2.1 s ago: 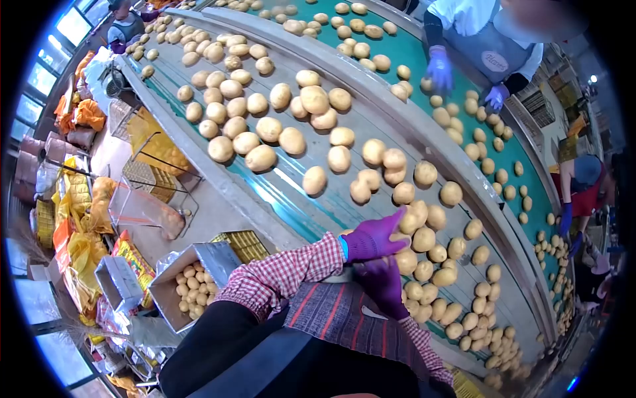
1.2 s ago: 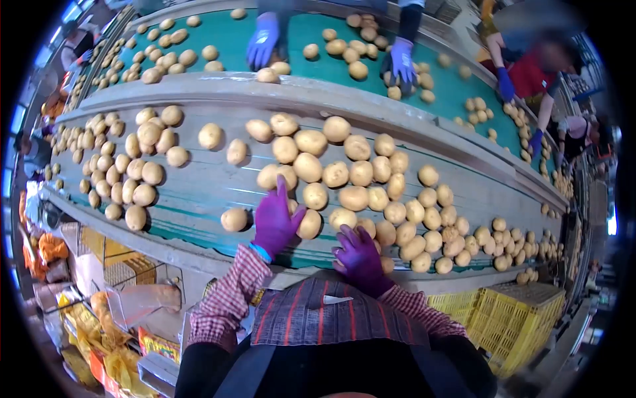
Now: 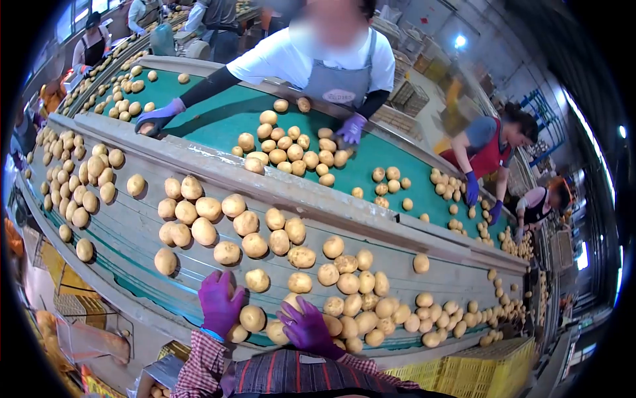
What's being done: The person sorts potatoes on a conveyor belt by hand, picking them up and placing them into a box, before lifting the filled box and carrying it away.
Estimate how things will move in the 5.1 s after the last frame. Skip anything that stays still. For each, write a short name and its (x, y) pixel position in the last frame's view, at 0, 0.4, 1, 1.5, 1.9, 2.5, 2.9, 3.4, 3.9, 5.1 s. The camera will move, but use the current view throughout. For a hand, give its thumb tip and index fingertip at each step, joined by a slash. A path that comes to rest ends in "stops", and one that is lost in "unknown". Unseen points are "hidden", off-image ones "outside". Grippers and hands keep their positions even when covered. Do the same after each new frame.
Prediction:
round yellow potato: hidden hidden hidden hidden hidden hidden hidden hidden (483, 307) (501, 303)
pale yellow potato: hidden hidden hidden hidden hidden hidden hidden hidden (490, 307) (514, 297)
left hand: (242, 292)/(230, 271) (274, 313)/(257, 290) (384, 334)/(379, 309) (368, 335)/(361, 319) (405, 339)/(399, 320) (417, 332)/(414, 319) (457, 339)/(454, 325) (465, 329)/(466, 322) (485, 325)/(486, 311) (500, 302)/(502, 293)
right hand: (283, 330)/(277, 311) (315, 316)/(319, 295) (391, 304)/(392, 296) (398, 347)/(400, 333) (419, 348)/(419, 334) (464, 312)/(469, 303) (462, 335)/(461, 328) (482, 324)/(486, 312) (486, 317)/(489, 305) (517, 295)/(511, 290)

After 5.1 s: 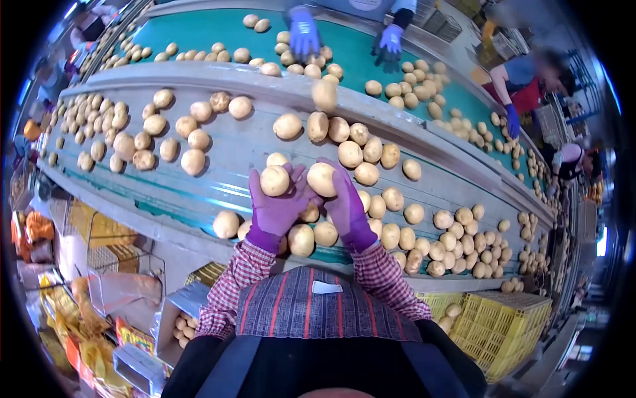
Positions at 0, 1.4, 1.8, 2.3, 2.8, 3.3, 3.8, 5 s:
left hand: (253, 172)/(291, 162) (272, 195)/(264, 192) (377, 221)/(359, 206) (412, 207)/(403, 196) (446, 245)/(443, 233) (453, 248)/(453, 235) (460, 212)/(458, 198) (471, 248)/(471, 241)
right hand: (329, 177)/(317, 160) (401, 241)/(402, 229) (398, 258)/(396, 251) (459, 230)/(463, 217) (445, 258)/(448, 240) (477, 248)/(483, 237) (474, 254)/(476, 244) (499, 247)/(503, 238)

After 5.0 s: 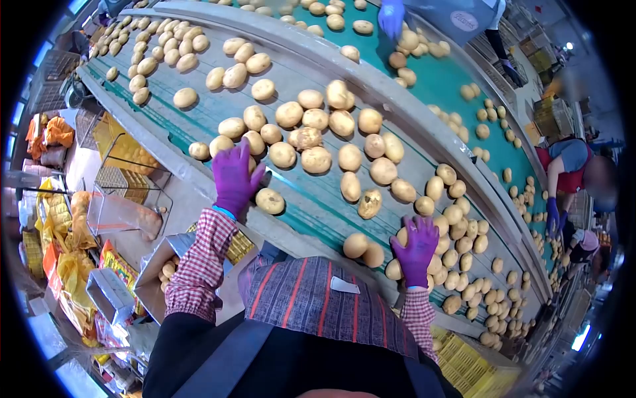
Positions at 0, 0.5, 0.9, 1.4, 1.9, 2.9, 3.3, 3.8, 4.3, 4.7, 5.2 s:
large yellow potato: hidden hidden hidden (430, 227) (418, 254) hidden hidden hidden hidden hidden hidden
oval yellow potato: hidden hidden (447, 226) (447, 226) (447, 226) (447, 226) (447, 226) (466, 250) (423, 307) hidden hidden
left hand: (263, 165)/(248, 139) (372, 241)/(376, 220) (358, 227)/(348, 201) (438, 232)/(440, 213) (412, 249)/(424, 238) (457, 296)/(457, 275) (483, 305)/(492, 296) (491, 273)/(498, 263) (477, 342)/(474, 313) (382, 370)/(374, 374) (473, 293)/(477, 285)
right hand: (395, 235)/(407, 218) (378, 266)/(394, 241) (433, 269)/(438, 259) (433, 272)/(436, 259) (464, 282)/(467, 276) (482, 297)/(492, 290) (491, 300)/(494, 292) (485, 317)/(492, 306) (493, 319)/(498, 311) (481, 328)/(485, 319) (503, 320)/(508, 314)

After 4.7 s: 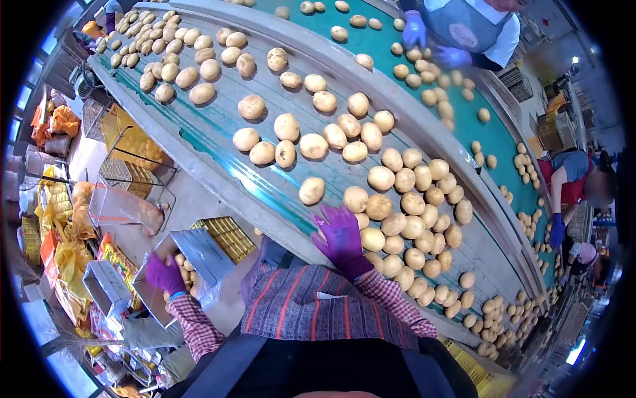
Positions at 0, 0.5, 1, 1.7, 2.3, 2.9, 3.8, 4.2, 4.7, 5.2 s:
left hand: (167, 256)/(153, 250) (275, 155)/(273, 138) (289, 185)/(285, 163) (380, 348)/(387, 344) (396, 356)/(398, 351) (453, 375)/(453, 367) outside outside outside outside
right hand: (312, 237)/(311, 214) (394, 253)/(399, 238) (411, 278)/(424, 260) (413, 356)/(414, 351) (428, 377)/(429, 369) (439, 383)/(443, 379) outside outside outside outside

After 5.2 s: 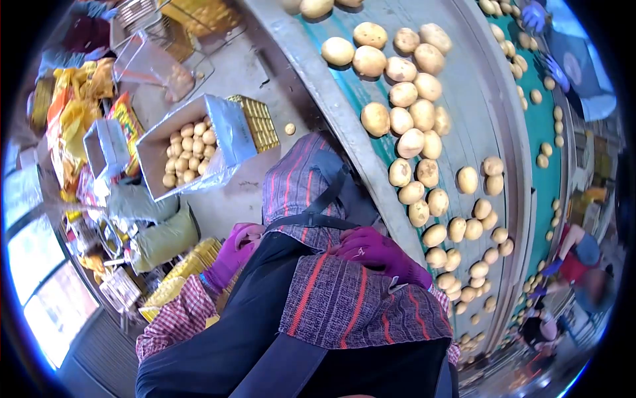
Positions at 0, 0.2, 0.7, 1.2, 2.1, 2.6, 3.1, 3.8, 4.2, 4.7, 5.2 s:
left hand: (258, 243)/(261, 229) (267, 255)/(273, 245) (328, 286)/(323, 268) (340, 302)/(338, 294) (377, 329)/(375, 329) (390, 345)/(385, 347) (409, 358)/(407, 357) (415, 355)/(409, 352) (437, 369)/(442, 364) (443, 378)/(447, 375) (449, 377)/(453, 373)
right hand: (347, 278)/(335, 260) (362, 289)/(348, 274) (351, 274)/(351, 260) (350, 308)/(350, 289) (381, 341)/(384, 326) (397, 350)/(401, 336) (429, 364)/(433, 354) (427, 357)/(428, 352) (434, 361)/(433, 358) (437, 366)/(440, 360) (446, 376)/(451, 372)

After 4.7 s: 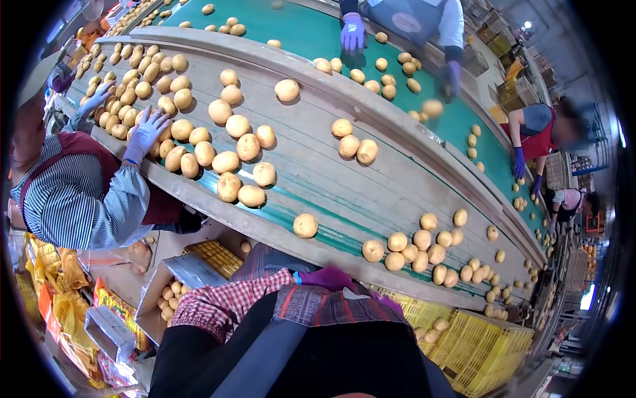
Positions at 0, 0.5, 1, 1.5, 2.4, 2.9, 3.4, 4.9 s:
left hand: (352, 292)/(356, 282) (370, 284)/(373, 274) (420, 263)/(420, 254) (456, 265)/(457, 256) (418, 249)/(409, 243) (489, 288)/(489, 279) (484, 279)/(481, 264) (512, 293)/(515, 280)
right hand: (372, 296)/(369, 286) (415, 299)/(416, 288) (430, 249)/(431, 236) (448, 250)/(451, 238) (455, 269)/(457, 253) (497, 276)/(501, 261) (484, 291)/(489, 276) (516, 312)/(519, 301)

